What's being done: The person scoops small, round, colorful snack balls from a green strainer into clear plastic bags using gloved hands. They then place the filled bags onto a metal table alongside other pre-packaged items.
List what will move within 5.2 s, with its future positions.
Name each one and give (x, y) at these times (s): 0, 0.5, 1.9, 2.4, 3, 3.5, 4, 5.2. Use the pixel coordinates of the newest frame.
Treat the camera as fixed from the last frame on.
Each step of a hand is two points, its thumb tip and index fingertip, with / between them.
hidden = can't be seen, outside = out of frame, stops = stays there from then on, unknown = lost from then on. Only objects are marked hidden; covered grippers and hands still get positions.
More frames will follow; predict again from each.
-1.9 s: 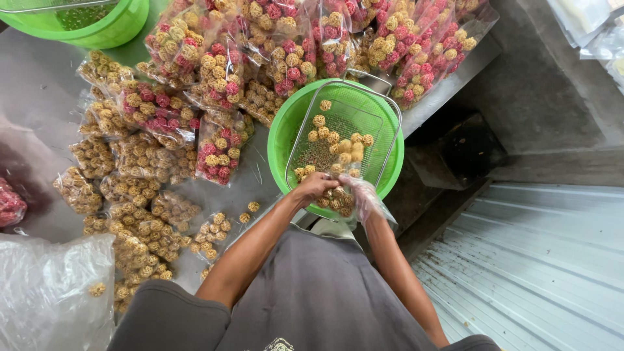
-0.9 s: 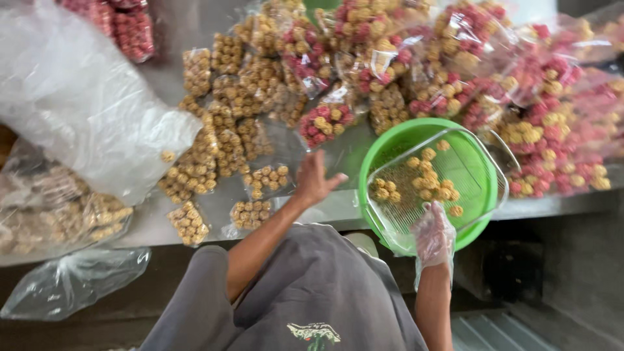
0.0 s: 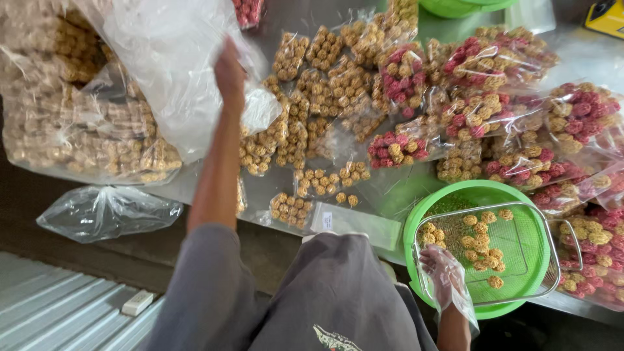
small empty clear plastic bag: (248, 57) (207, 106) hidden hidden hidden hidden hidden hidden
large translucent white plastic bag: (185, 63) (178, 83) (268, 92) (268, 92) (268, 92) (268, 92) (268, 92) (119, 21)
left hand: (226, 42)/(240, 53) (215, 106)/(213, 99) (258, 69)/(249, 54) (327, 197)/(326, 192) (330, 144)/(328, 137) (343, 164)/(330, 148) (325, 229)/(321, 223) (202, 71)/(191, 52)
right hand: (432, 251)/(427, 248) (423, 241)/(418, 238) (431, 265)/(427, 263) (431, 266)/(429, 260) (445, 264)/(442, 259) (435, 267)/(434, 264) (434, 264)/(431, 253) (302, 133)/(298, 133)

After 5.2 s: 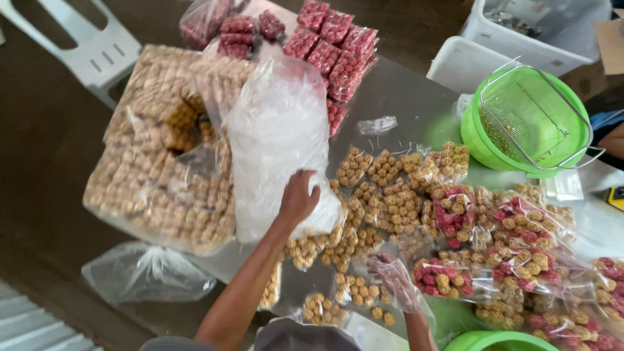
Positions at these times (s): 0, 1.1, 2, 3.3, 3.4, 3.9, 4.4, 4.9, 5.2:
large translucent white plastic bag: (281, 146) (270, 177) (272, 155) stops
small clear bag of red snack balls: (333, 115) (318, 116) outside outside outside outside outside outside outside
left hand: (317, 189)/(314, 174) (284, 169)/(285, 156) (436, 328)/(425, 318) outside outside outside outside outside outside
right hand: (378, 259)/(369, 253) (320, 130)/(316, 134) outside/(450, 335) outside outside outside outside outside outside

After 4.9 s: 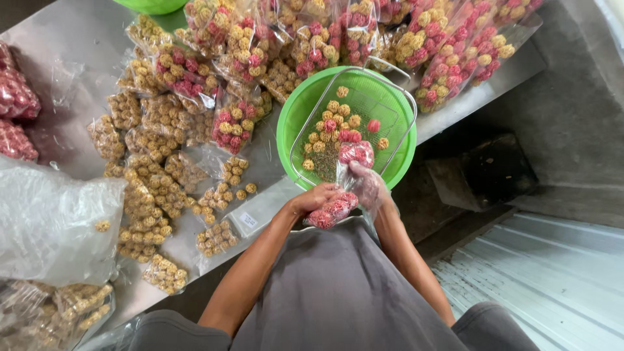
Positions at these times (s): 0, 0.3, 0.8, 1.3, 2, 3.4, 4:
large translucent white plastic bag: (59, 222) (59, 222) (59, 222) (59, 222) (59, 222) (59, 222) (51, 205)
small clear bag of red snack balls: (355, 161) (353, 159) (361, 171) (382, 198) (379, 208) (237, 206) hidden
small clear bag of red snack balls: (332, 210) (327, 210) (325, 212) (325, 146) (351, 167) (203, 197) hidden
left hand: (342, 195)/(348, 196) (339, 195)/(347, 197) (337, 200)/(345, 201) (315, 155)/(307, 155) (341, 168)/(345, 170) (195, 208)/(206, 203) (29, 232)/(24, 234)
right hand: (353, 165)/(349, 166) (358, 160)/(350, 160) (359, 146)/(355, 146) (351, 158)/(348, 156) (348, 169)/(346, 171) (197, 177)/(199, 178) (43, 183)/(66, 184)

